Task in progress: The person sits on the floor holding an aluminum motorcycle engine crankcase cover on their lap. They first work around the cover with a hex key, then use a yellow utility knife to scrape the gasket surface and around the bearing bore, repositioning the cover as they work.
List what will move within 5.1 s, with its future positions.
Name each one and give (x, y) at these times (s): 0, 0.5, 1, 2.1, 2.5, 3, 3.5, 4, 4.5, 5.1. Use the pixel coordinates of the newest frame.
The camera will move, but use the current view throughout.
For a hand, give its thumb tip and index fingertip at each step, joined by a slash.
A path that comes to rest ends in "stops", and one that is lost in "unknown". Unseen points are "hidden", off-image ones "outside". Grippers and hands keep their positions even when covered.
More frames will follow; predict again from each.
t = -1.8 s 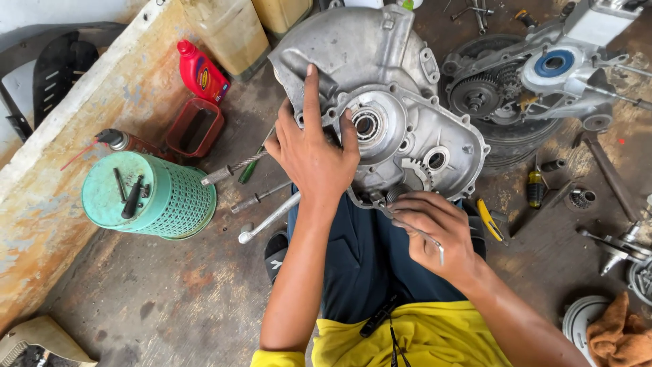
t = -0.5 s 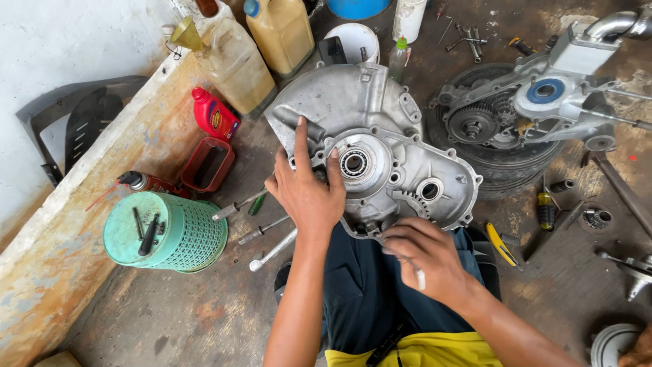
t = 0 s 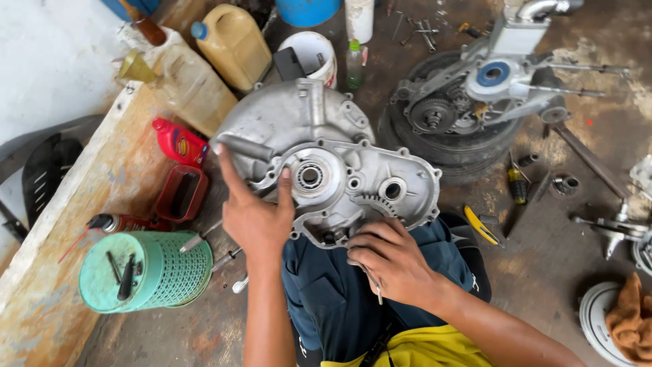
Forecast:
left hand: (284, 171)/(215, 151) (303, 173)/(223, 152) (349, 191)/(274, 150) (280, 150)/(237, 140) (253, 136)/(204, 121) (261, 135)/(202, 99) (258, 164)/(234, 107) (286, 168)/(234, 110) (300, 173)/(238, 105) (277, 248)/(211, 264)
right hand: (350, 259)/(351, 254) (415, 235)/(403, 227) (473, 158)/(448, 153) unknown

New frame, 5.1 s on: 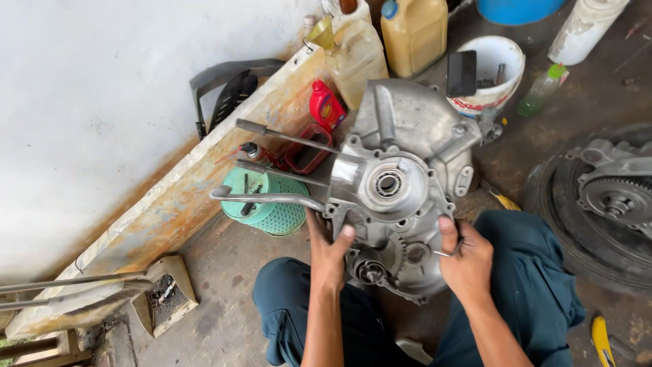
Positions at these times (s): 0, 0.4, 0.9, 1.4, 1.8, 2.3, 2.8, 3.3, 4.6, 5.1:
left hand: (357, 220)/(303, 200) (352, 233)/(326, 191) (359, 225)/(324, 179) (367, 227)/(322, 184) (369, 225)/(322, 185) (368, 227)/(321, 184) (369, 232)/(326, 186) (366, 231)/(330, 187) stops
right hand: (444, 218)/(442, 233) (471, 225)/(489, 208) (475, 207)/(464, 192) (474, 211)/(452, 206) (449, 213)/(450, 208) (408, 219)/(410, 209) (371, 213)/(367, 205) (366, 206)/(362, 200) (375, 197)/(381, 197) (366, 196)/(371, 198)

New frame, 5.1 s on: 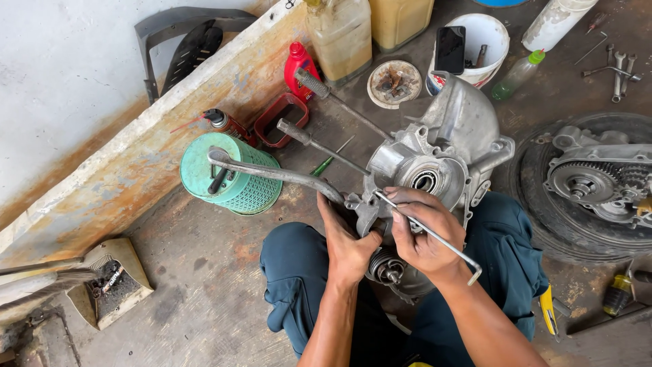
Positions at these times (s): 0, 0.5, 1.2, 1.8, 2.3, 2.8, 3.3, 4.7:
yellow utility knife: (548, 310) (548, 310) (548, 310) (548, 310) (639, 262) (634, 270) (525, 254) (508, 261)
left hand: (380, 238)/(333, 186) (379, 234)/(332, 183) (403, 215)/(355, 140) (468, 228)/(454, 148) (464, 222)/(425, 145) (427, 231)/(379, 160) (410, 234)/(356, 166) (408, 236)/(357, 167)
right hand: (392, 206)/(397, 208) (406, 204)/(407, 203) (640, 228)/(633, 204) (513, 295)/(521, 293) (606, 269)/(648, 270) (585, 252)/(626, 234) (466, 224)/(486, 215) (454, 218)/(468, 206)

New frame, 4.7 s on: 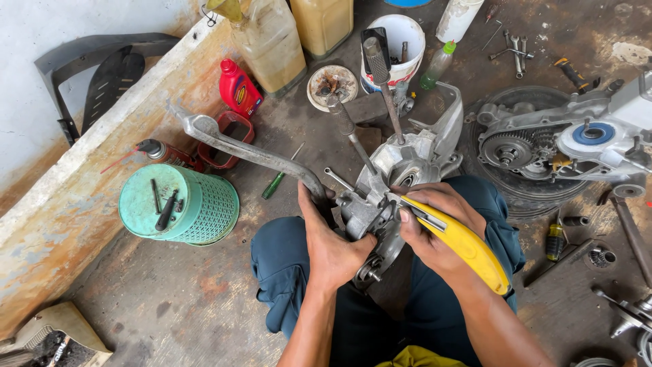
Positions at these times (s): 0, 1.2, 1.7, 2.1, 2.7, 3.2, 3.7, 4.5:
yellow utility knife: (455, 239) (458, 243) (456, 225) (481, 215) (417, 154) (384, 169) (411, 163) (400, 178)
left hand: (364, 236)/(301, 179) (365, 235)/(301, 179) (362, 241)/(313, 178) (365, 248)/(328, 175) (369, 240)/(328, 177) (378, 238)/(327, 176) (374, 226)/(326, 179) (377, 224)/(326, 178)
right hand: (402, 210)/(412, 197) (405, 211)/(418, 199) (399, 213)/(412, 196) (417, 217)/(418, 198) (399, 202)/(383, 179) (383, 203)/(388, 189) (394, 200)/(379, 178) (387, 198)/(375, 185)

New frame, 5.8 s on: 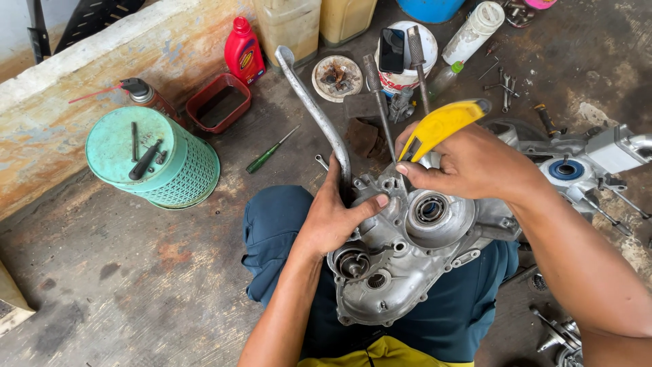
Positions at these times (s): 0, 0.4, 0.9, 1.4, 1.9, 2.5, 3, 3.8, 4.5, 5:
yellow utility knife: (440, 125) (449, 125) (448, 127) (448, 129) (453, 133) (477, 196) (476, 191) (450, 167) (434, 159) (427, 130)
left hand: (404, 197)/(347, 148) (403, 198)/(347, 151) (406, 197)/(349, 149) (405, 197)/(349, 150) (402, 199)/(348, 152) (403, 199)/(347, 150) (402, 198)/(347, 150) (403, 196)/(345, 148) (383, 201)/(351, 151) (386, 201)/(353, 151)
right hand: (409, 172)/(397, 141) (414, 169)/(394, 141) (413, 178)/(399, 154) (412, 173)/(397, 151) (415, 173)/(396, 152) (412, 184)/(416, 175) (411, 182)/(415, 173) (406, 179)/(403, 163) (408, 185)/(405, 164) (412, 175)/(405, 153)

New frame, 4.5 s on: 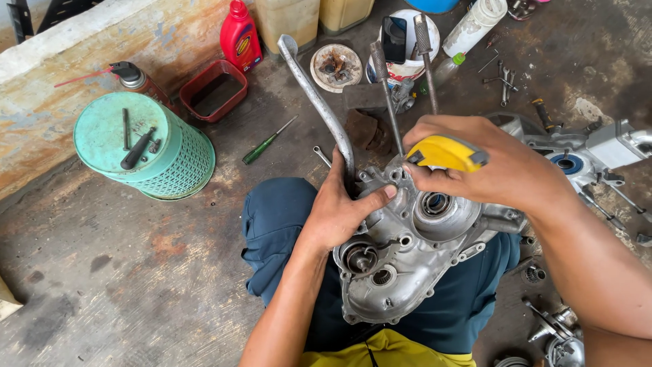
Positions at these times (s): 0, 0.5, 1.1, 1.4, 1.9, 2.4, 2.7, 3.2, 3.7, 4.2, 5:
yellow utility knife: (443, 153) (436, 122) (455, 126) (447, 127) (468, 121) (456, 146) (458, 149) (460, 150) (448, 129) (434, 104) (428, 105)
left hand: (388, 195)/(355, 144) (392, 195)/(356, 143) (389, 197)/(361, 140) (391, 197)/(359, 140) (418, 189)/(355, 142) (419, 188)/(355, 143) (419, 188)/(354, 144) (416, 188)/(353, 143) (411, 191)/(350, 146) (411, 193)/(350, 148) (410, 197)/(348, 148)
right hand: (416, 179)/(413, 157) (419, 169)/(412, 146) (421, 172)/(417, 152) (419, 172)/(414, 150) (423, 164)/(410, 140) (418, 170)/(409, 157) (418, 170)/(412, 161) (418, 169)/(410, 157) (419, 168)/(408, 141) (412, 164)/(438, 162) (412, 161)/(432, 167)

